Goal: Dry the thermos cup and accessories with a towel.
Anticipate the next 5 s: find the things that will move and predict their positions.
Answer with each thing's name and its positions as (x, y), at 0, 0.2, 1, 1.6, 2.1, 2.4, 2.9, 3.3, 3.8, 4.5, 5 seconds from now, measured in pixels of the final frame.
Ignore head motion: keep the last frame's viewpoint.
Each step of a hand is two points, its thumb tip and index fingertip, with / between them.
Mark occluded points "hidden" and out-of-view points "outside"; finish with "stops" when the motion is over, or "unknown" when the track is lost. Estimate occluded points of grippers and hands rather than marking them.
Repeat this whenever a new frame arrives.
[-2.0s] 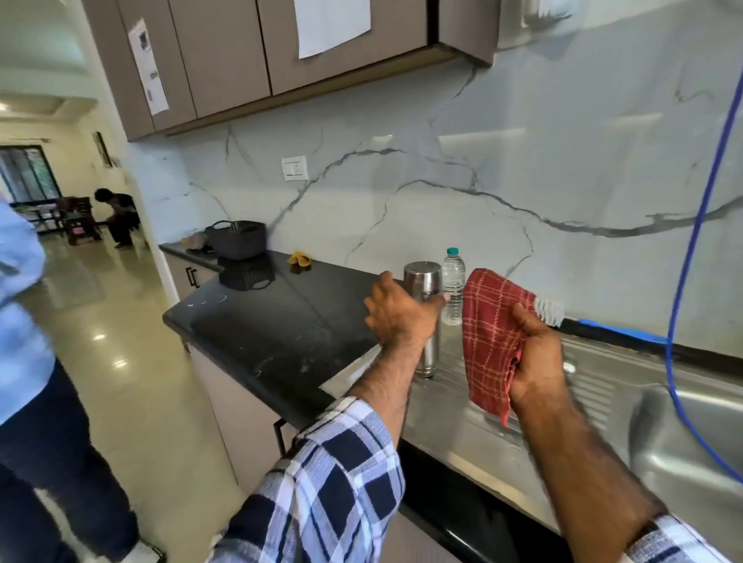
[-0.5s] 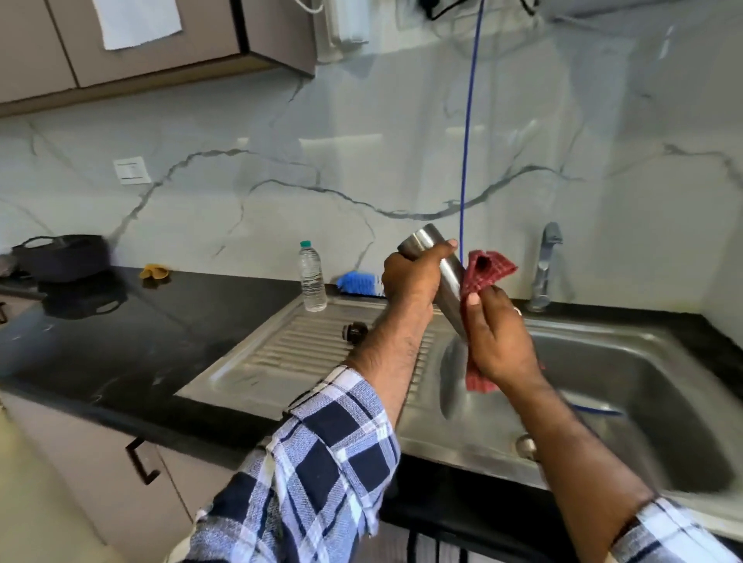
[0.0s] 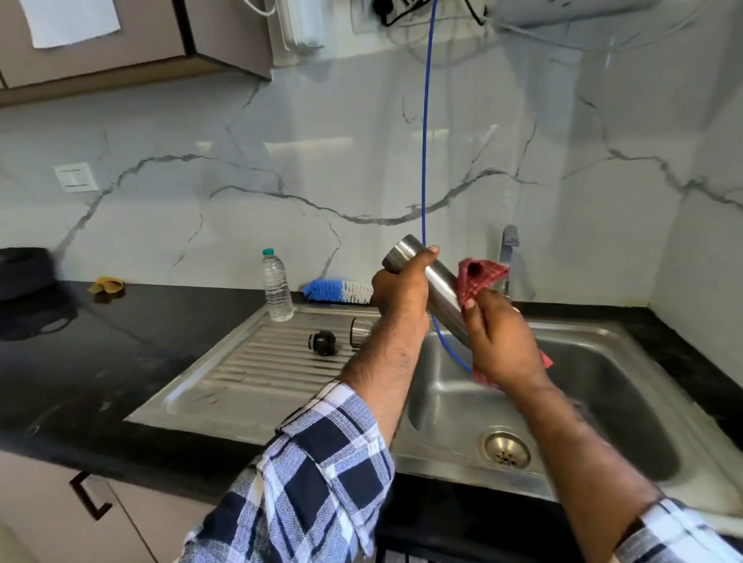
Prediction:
stainless steel thermos flask: (446, 300) (431, 279) (442, 301) (475, 301) (498, 305) (507, 335) (499, 334) (444, 305) (438, 298) (470, 280) (485, 293)
red checked towel: (481, 287) (453, 294) (466, 294) (483, 340) (438, 316) (458, 337) (438, 323) (463, 328) (483, 319) (473, 271) (478, 290)
left hand: (441, 255)/(419, 269) (436, 252)/(418, 270) (424, 259)/(419, 288) (431, 279)/(443, 300) (434, 273)/(445, 295) (444, 263)/(447, 298) (435, 262)/(433, 293) (414, 260)/(415, 282) (378, 260)/(381, 277) (415, 301)/(443, 315) (409, 286)/(418, 317)
right hand: (469, 303)/(466, 314) (459, 328)/(458, 303) (438, 326)/(452, 271) (471, 276)/(474, 273) (448, 335)/(449, 284) (455, 339)/(456, 316) (439, 341)/(441, 303) (470, 352)/(463, 307) (488, 340)/(484, 300) (476, 265)/(465, 276) (459, 285)/(469, 265)

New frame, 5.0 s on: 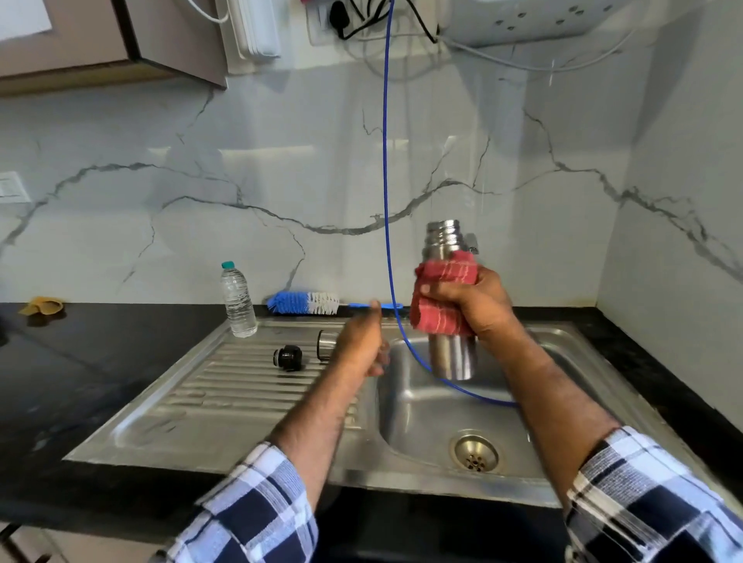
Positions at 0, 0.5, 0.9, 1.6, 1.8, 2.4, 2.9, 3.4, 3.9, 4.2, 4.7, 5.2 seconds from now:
stainless steel thermos flask: (448, 302) (440, 349) (407, 327) (423, 314) (424, 328) (435, 359) (437, 324) (442, 272) (413, 340) (414, 332) (399, 341) (302, 328)
red checked towel: (441, 300) (408, 339) (418, 358) (477, 309) (476, 319) (489, 345) (483, 284) (427, 311) (452, 365) (455, 344) (456, 333) (358, 293)
left hand: (374, 298)/(384, 328) (389, 273)/(373, 303) (357, 279)/(356, 304) (351, 295)/(361, 324) (354, 301)/(360, 324) (379, 318)/(381, 338) (379, 340)/(397, 357) (409, 344)/(423, 360) (385, 278)/(371, 327) (369, 291)/(371, 323) (336, 303)/(342, 338) (269, 341)/(265, 346)
right hand: (423, 295)/(432, 275) (398, 357)/(407, 314) (418, 369)/(416, 332) (465, 280)/(464, 292) (474, 291)/(476, 307) (489, 342)/(490, 356) (469, 269)/(485, 278) (403, 317)/(416, 307) (456, 390)/(445, 343) (452, 371)/(452, 332) (457, 307)/(458, 322) (356, 284)/(359, 287)

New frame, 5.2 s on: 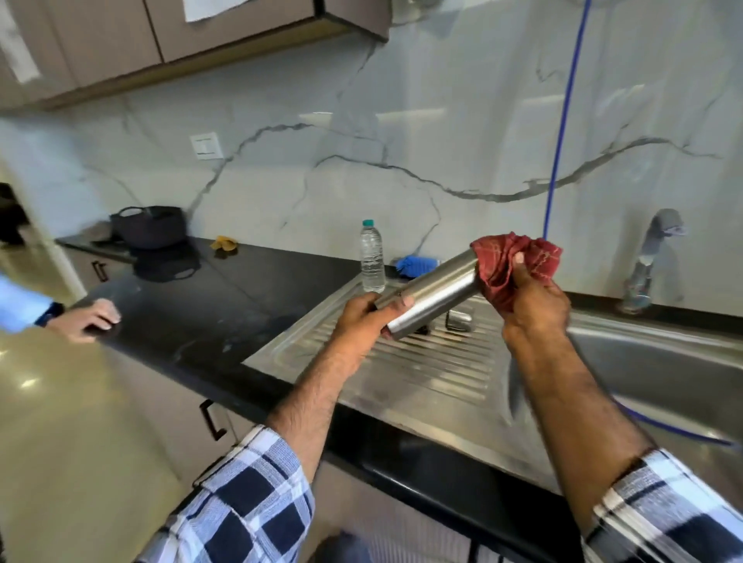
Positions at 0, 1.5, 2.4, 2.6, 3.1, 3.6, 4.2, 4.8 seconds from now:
stainless steel thermos flask: (439, 293) (308, 311) stops
red checked towel: (511, 265) (364, 313) (499, 316) (525, 316) (641, 333) (615, 353) (606, 327) (622, 339)
black thermos stopper: hidden hidden (413, 318) (425, 305) (607, 334) (601, 345) (575, 339) (597, 327)
left hand: (414, 300)/(406, 304) (312, 335)/(292, 316) (416, 329)/(416, 302) (443, 310)/(426, 295) (609, 331)/(602, 329) (604, 339)/(607, 334) (583, 332)/(595, 337) (597, 330)/(601, 319)
right hand: (511, 255)/(514, 258) (366, 307)/(370, 301) (500, 303)/(496, 299) (529, 302)/(523, 297) (665, 299)/(622, 313) (626, 317)/(614, 330) (603, 349)/(607, 314) (631, 320)/(619, 318)

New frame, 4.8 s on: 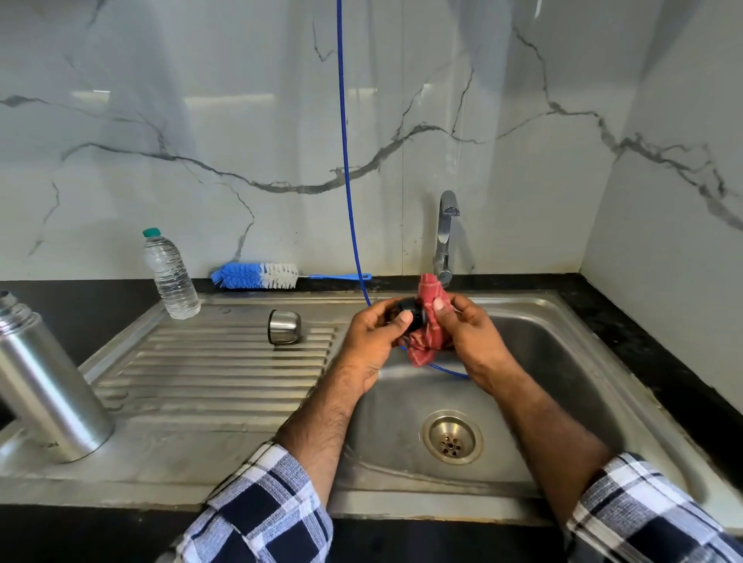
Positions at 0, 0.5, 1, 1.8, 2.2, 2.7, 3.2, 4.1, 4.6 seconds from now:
red checked towel: (430, 322) (436, 322) (422, 323) (413, 326) (428, 312) (408, 313) (432, 330) (429, 319) (418, 323)
black thermos stopper: (410, 313) (412, 317) (392, 304) (398, 336) (410, 309) (397, 334) (419, 316) (401, 304) (392, 300)
left hand: (408, 317)/(410, 306) (408, 314)/(415, 309) (395, 311)/(389, 294) (397, 334)/(405, 330) (398, 308)/(407, 304) (401, 332)/(411, 326) (423, 317)/(424, 304) (384, 295)/(386, 299) (392, 293)/(390, 291)
right hand: (433, 302)/(425, 301) (434, 304)/(429, 307) (425, 323)/(423, 306) (411, 314)/(405, 301) (431, 286)/(420, 295) (406, 317)/(407, 295) (430, 285)/(415, 302) (422, 304)/(416, 293) (414, 320)/(411, 294)

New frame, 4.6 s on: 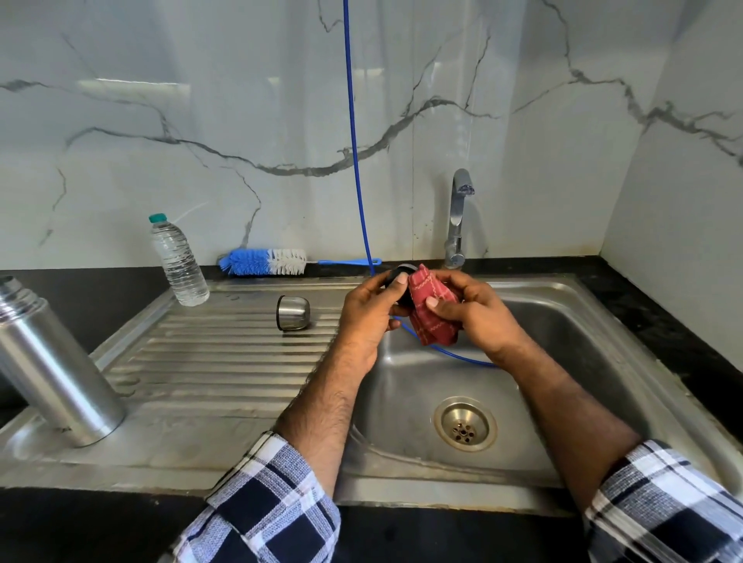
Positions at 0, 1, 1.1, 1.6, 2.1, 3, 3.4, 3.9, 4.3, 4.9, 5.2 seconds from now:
red checked towel: (431, 306) (437, 310) (442, 312) (447, 315) (380, 294) (250, 330) (270, 324) (323, 309) (330, 311) (347, 306) (401, 283)
black thermos stopper: (403, 283) (407, 291) (411, 294) (423, 281) (304, 276) (233, 359) stops
small steel thermos cup lid: (294, 312) (294, 312) (294, 312) (294, 312) (294, 312) (294, 312) (294, 312) (294, 312) (294, 312) (305, 298) (355, 279)
left hand: (403, 276)/(401, 274) (417, 302)/(409, 270) (417, 306)/(416, 271) (428, 297)/(415, 262) (311, 278)/(289, 258) (219, 339)/(206, 366) (232, 333)/(200, 365) (265, 315)/(246, 326) (280, 332)/(260, 294) (307, 311)/(298, 280) (354, 273)/(351, 272)
right hand: (427, 304)/(423, 277) (435, 275)/(430, 271) (437, 273)/(434, 277) (451, 281)/(435, 291) (395, 251)/(373, 269) (234, 303)/(251, 309) (257, 296)/(274, 297) (310, 279)/(325, 290) (319, 283)/(328, 288) (338, 280)/(344, 289) (401, 252)/(397, 261)

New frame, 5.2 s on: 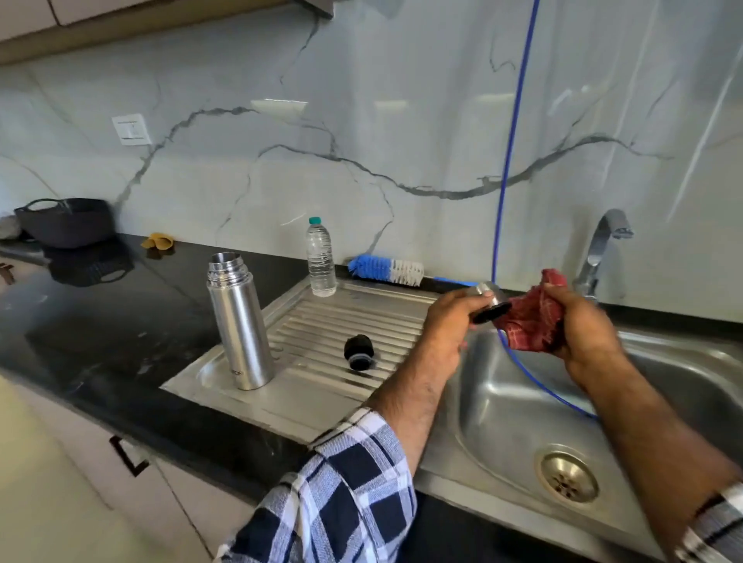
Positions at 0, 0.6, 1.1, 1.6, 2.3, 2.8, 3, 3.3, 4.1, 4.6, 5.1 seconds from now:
red checked towel: (535, 316) (570, 339) (586, 330) (586, 344) (567, 331) (579, 335) (569, 335) (590, 376) (591, 352) (581, 361) (574, 360)
small steel thermos cup lid: (489, 303) (536, 341) (554, 338) (559, 354) (557, 346) (573, 349) (566, 359) (564, 365) (564, 342) (554, 352) (551, 353)
left hand: (492, 297)/(489, 296) (538, 328)/(525, 334) (551, 345)/(544, 338) (576, 344)/(561, 356) (566, 355)/(561, 327) (572, 353)/(568, 339) (568, 371)/(553, 338) (574, 400)/(571, 334) (571, 373)/(555, 317) (558, 386)/(565, 324) (567, 384)/(561, 333)
right hand: (543, 286)/(533, 294) (574, 326)/(560, 318) (602, 311)/(581, 310) (593, 319)/(577, 329) (584, 314)/(563, 322) (599, 312)/(585, 324) (579, 320)/(568, 322) (586, 332)/(558, 348) (607, 310)/(581, 323) (585, 320)/(564, 336) (581, 319)/(562, 332)

